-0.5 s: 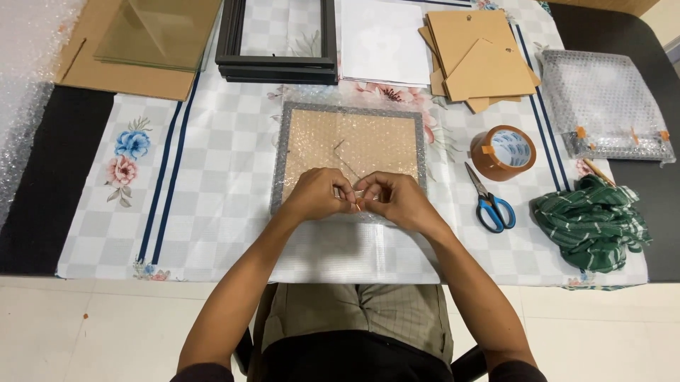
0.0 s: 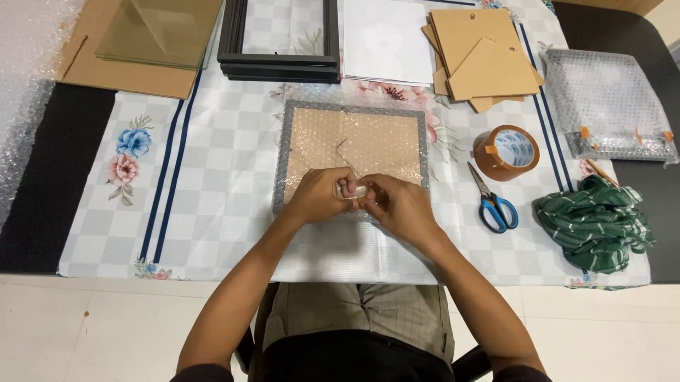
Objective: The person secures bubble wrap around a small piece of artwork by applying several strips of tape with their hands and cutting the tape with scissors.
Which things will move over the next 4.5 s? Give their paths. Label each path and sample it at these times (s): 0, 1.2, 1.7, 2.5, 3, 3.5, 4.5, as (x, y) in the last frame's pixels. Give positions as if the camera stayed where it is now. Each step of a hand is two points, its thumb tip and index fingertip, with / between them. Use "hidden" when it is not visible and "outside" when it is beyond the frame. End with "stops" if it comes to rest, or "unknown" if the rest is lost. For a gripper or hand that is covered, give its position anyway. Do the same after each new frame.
bubble-wrapped picture frame: (353, 159) (353, 159) (355, 163) (367, 138) (374, 143) (368, 138) (383, 186)
small strip of brown tape: (356, 203) hidden (363, 206) (371, 208) (369, 211) (374, 198) hidden
left hand: (356, 210)/(353, 196) (350, 205)/(351, 194) (289, 161)/(280, 161) (285, 151)/(278, 129) (284, 154)/(277, 131) (289, 156)/(275, 128) (298, 166)/(297, 171)
right hand: (366, 206)/(362, 185) (371, 222)/(366, 216) (425, 177)/(430, 173) (442, 167)/(456, 150) (448, 175)/(469, 155) (444, 172)/(467, 144) (495, 164)/(466, 179)

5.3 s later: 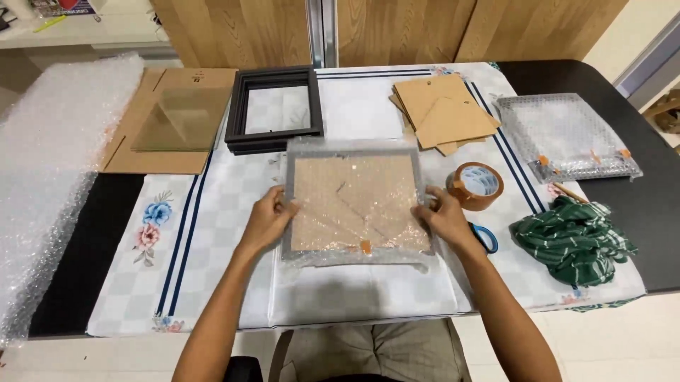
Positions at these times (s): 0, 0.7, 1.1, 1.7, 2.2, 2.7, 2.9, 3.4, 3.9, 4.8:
small strip of brown tape: (458, 184) (458, 184) (458, 184) (458, 184) (459, 185) (459, 186) (462, 185) (455, 165) (393, 175) (297, 268)
left hand: (300, 203)/(291, 191) (348, 199)/(339, 174) (349, 201)/(336, 174) (351, 201)/(336, 171) (355, 196)/(339, 161) (463, 187)/(457, 194) (461, 185)/(459, 189) (447, 168)/(447, 172) (387, 178)/(389, 180) (291, 274)/(290, 273)
right hand: (418, 211)/(419, 190) (368, 205)/(379, 173) (366, 201)/(377, 171) (368, 203)/(378, 170) (408, 173)/(409, 154) (482, 167)/(472, 160) (482, 167)/(473, 160) (461, 173)/(456, 171) (398, 183)/(398, 173) (309, 274)/(311, 268)

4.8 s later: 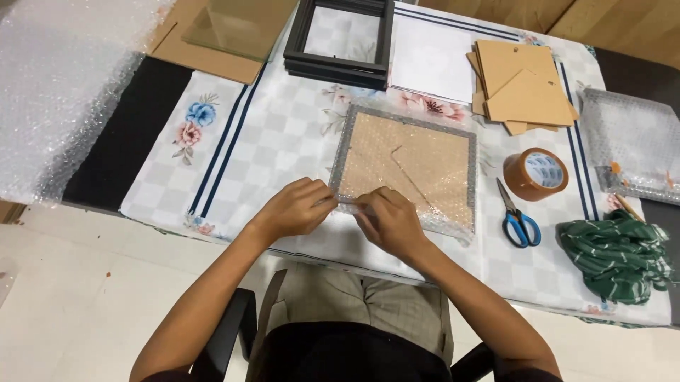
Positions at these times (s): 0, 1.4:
left hand: (334, 207)/(332, 206) (339, 198)/(337, 191)
right hand: (355, 211)/(358, 206) (347, 186)/(346, 187)

